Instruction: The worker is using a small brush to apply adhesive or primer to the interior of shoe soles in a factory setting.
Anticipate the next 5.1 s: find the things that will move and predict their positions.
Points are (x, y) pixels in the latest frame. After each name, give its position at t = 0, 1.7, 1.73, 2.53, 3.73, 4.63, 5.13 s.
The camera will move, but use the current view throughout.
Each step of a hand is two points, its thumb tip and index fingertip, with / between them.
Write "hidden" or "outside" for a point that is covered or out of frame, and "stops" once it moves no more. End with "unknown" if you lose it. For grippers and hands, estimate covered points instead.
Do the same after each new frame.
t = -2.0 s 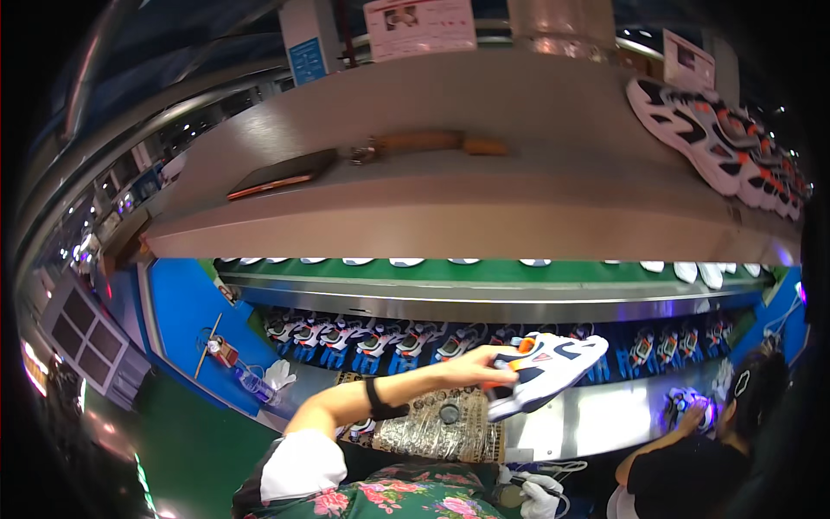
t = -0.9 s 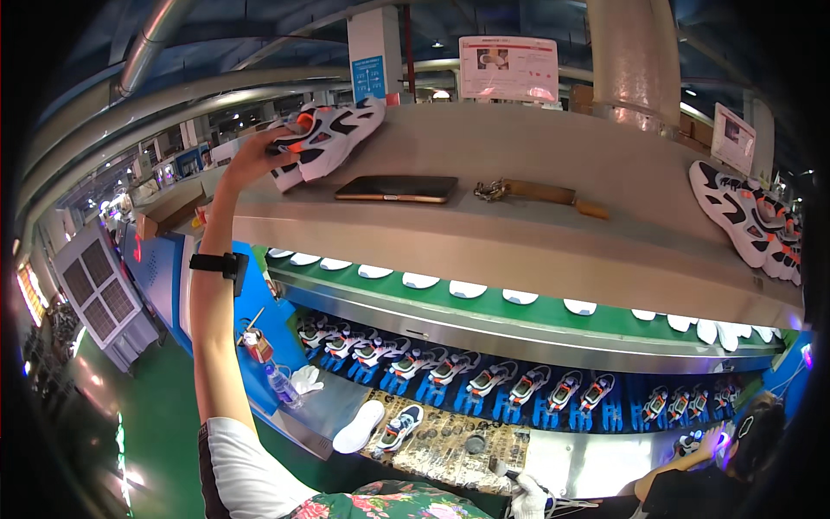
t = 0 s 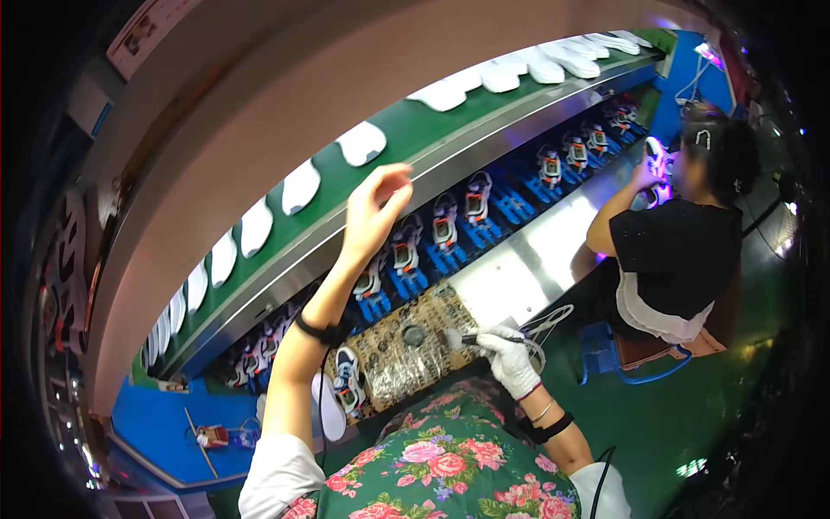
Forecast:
small glue brush with tube: (472, 340) (443, 310) (444, 310) (431, 346) (429, 353) (459, 309) (458, 317)
white shoe sole: (438, 95) (425, 327) (427, 326) (412, 315) (407, 299) (430, 316) (434, 309)
left hand: (409, 192)/(407, 171) (379, 316)/(431, 299) (381, 316)/(432, 299) (369, 305)/(422, 291) (358, 279)/(426, 277) (415, 301)/(435, 291) (390, 321)/(437, 306)
right hand: (482, 340)/(481, 333) (439, 328)/(436, 306) (438, 329)/(435, 308) (430, 346)/(422, 330) (441, 381)/(434, 369) (468, 318)/(465, 307) (470, 335)/(470, 320)

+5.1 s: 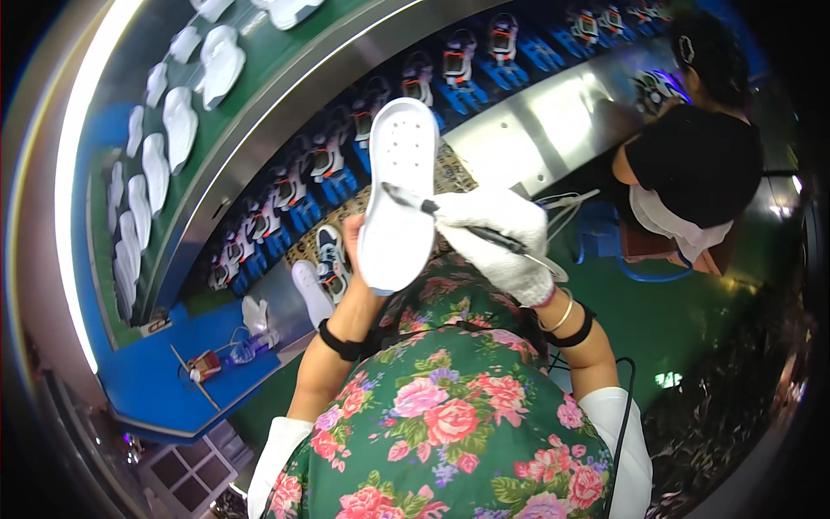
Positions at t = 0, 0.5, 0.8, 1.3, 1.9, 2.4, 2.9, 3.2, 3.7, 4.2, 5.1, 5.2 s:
small glue brush with tube: (431, 208) (419, 165) (428, 166) (407, 235) (411, 258) (429, 216) (450, 218) (487, 180) (507, 174) (505, 188) (460, 177) (442, 178)
white shoe sole: (399, 195) (422, 199) (413, 190) (387, 161) (391, 148) (421, 146) (427, 159) (435, 169) outside stops
white shoe sole: hidden hidden hidden hidden hidden hidden hidden hidden outside (425, 5) (406, 205) (418, 209)
left hand: (346, 212)/(406, 187) (392, 200)/(440, 188) (379, 194)/(432, 179) (350, 167)/(416, 140) (338, 146)/(418, 131) (362, 128)/(443, 132) (384, 148)/(441, 146) (389, 161)/(448, 158) outside outside (383, 212)/(411, 190) (369, 195)/(423, 191)
right hand: (448, 231)/(447, 214) (438, 219)/(420, 193) (447, 212)/(439, 192) (434, 247)/(427, 232) (438, 270)/(430, 258) (458, 253)/(445, 241) (469, 229)/(461, 213) (496, 183)/(490, 169) (522, 182)/(519, 172) (515, 193)/(514, 182) (476, 182)/(468, 166) (459, 188)/(453, 172)

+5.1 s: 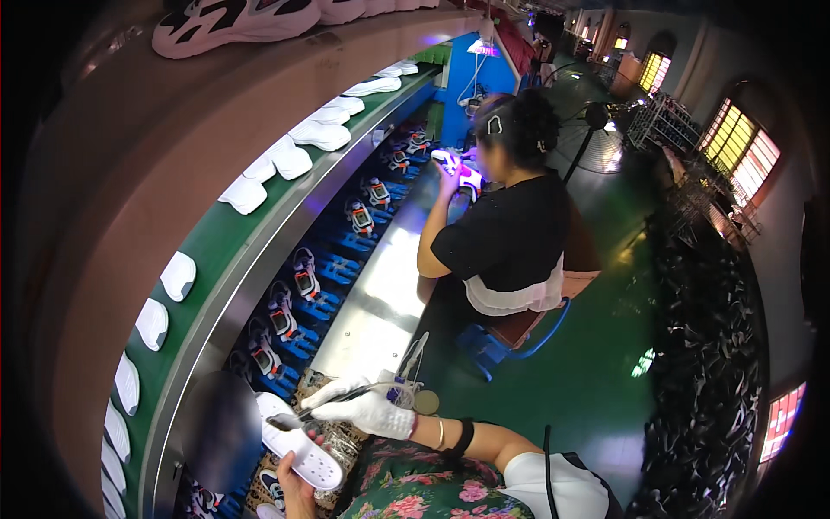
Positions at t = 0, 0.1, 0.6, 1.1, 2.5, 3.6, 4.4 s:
small glue brush with tube: (309, 414) (298, 421) (303, 394) (286, 414) (320, 470) (325, 402) (307, 372)
white shoe sole: (297, 442) (305, 442) (308, 424) (306, 434) (268, 414) (321, 413) (318, 398)
left hand: (285, 454)/(297, 429) (269, 446)/(304, 428) (261, 433)/(303, 399) (264, 440)/(302, 405) (225, 415)/(275, 387) (306, 412)/(320, 397) (290, 414)/(328, 386)
right hand: (320, 412)/(310, 404) (311, 422)/(303, 414) (312, 409)/(297, 393) (312, 432)/(297, 420) (343, 465)/(327, 464) (341, 402)/(331, 395) (328, 382)/(317, 371)

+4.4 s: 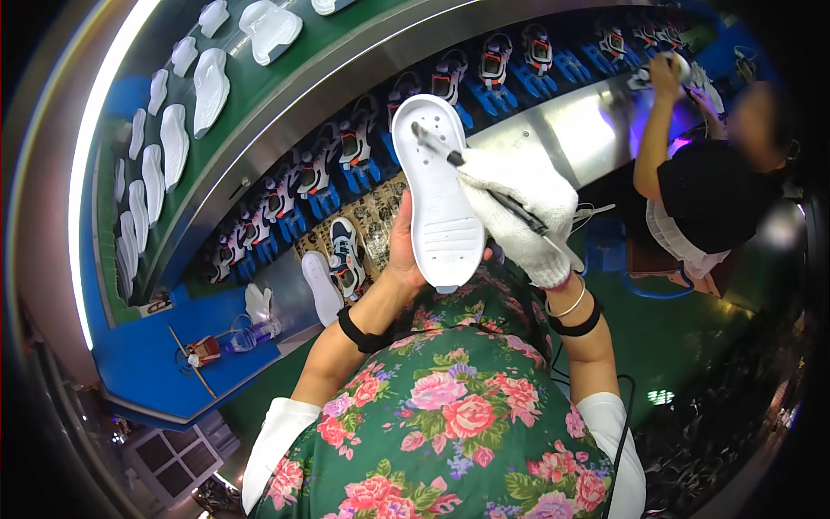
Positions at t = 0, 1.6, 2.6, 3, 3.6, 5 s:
small glue brush with tube: (458, 160) (429, 247) (444, 256) (485, 181) (549, 178) (556, 193)
white shoe sole: (440, 192) (405, 161) (441, 147) (451, 169) outside outside
left hand: (396, 192)/(458, 185) (369, 158)/(444, 144) (391, 137)/(459, 138) (412, 155)/(467, 158) outside outside
right hand: (476, 188)/(472, 167) (450, 271)/(444, 261) (468, 283)/(458, 276) (502, 201)/(499, 185) (562, 190)/(563, 178) (562, 199)/(559, 192)

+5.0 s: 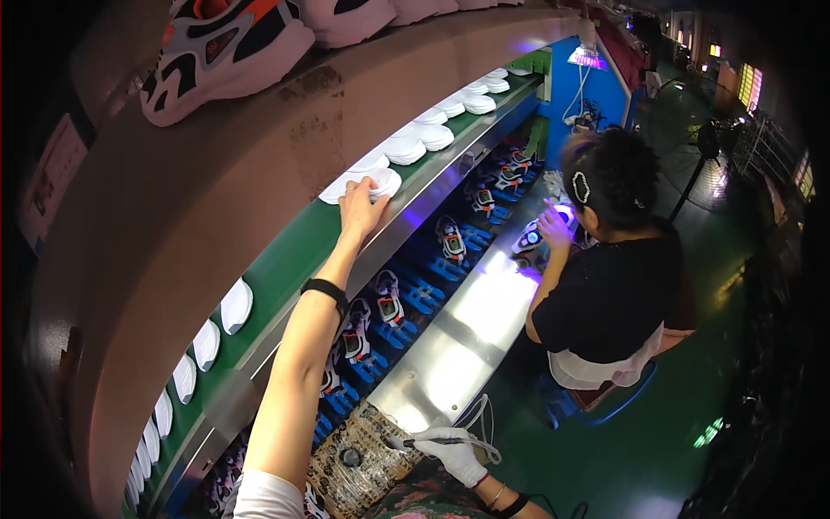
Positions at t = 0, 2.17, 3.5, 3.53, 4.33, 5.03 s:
small glue brush with tube: (412, 442) (325, 480) outside outside outside (321, 494)
white shoe sole: (362, 186) (327, 475) (260, 486) (261, 485) (299, 479) (319, 477)
left hand: (387, 199)/(374, 188) (298, 477)/(337, 447) (235, 476)/(281, 468) (235, 474)/(282, 466) (272, 450)/(326, 455) (298, 478)/(328, 465)
right hand: (420, 445)/(417, 439) (339, 486)/(326, 478) outside outside outside (340, 503)/(331, 497)

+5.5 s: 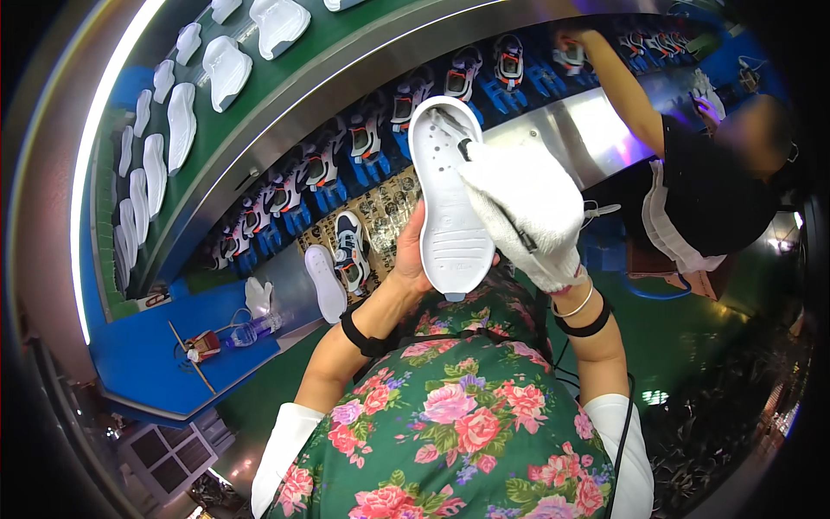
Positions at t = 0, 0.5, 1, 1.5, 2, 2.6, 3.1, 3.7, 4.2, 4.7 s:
small glue brush with tube: (466, 148) (431, 203) (440, 213) (414, 276) (429, 248) (437, 239) (519, 127) (569, 163) (578, 175) (567, 172)
white shoe sole: (450, 197) (430, 197) (400, 179) (399, 176) (414, 171) (429, 154) (471, 153) outside stops
left hand: (406, 197)/(467, 188) (391, 198)/(453, 183) (364, 179)/(437, 156) (352, 172)/(436, 167) (356, 163)/(437, 157) (374, 141)/(456, 141) (425, 139)/(482, 148) outside outside (493, 9)/outside
right hand: (482, 199)/(474, 178) (457, 239)/(445, 224) (452, 254)/(448, 234) (435, 290)/(429, 277) (448, 278)/(443, 270) (452, 270)/(450, 260) (531, 164)/(530, 144) (583, 173)/(580, 164) (589, 183)/(586, 174) (578, 179)/(576, 167)

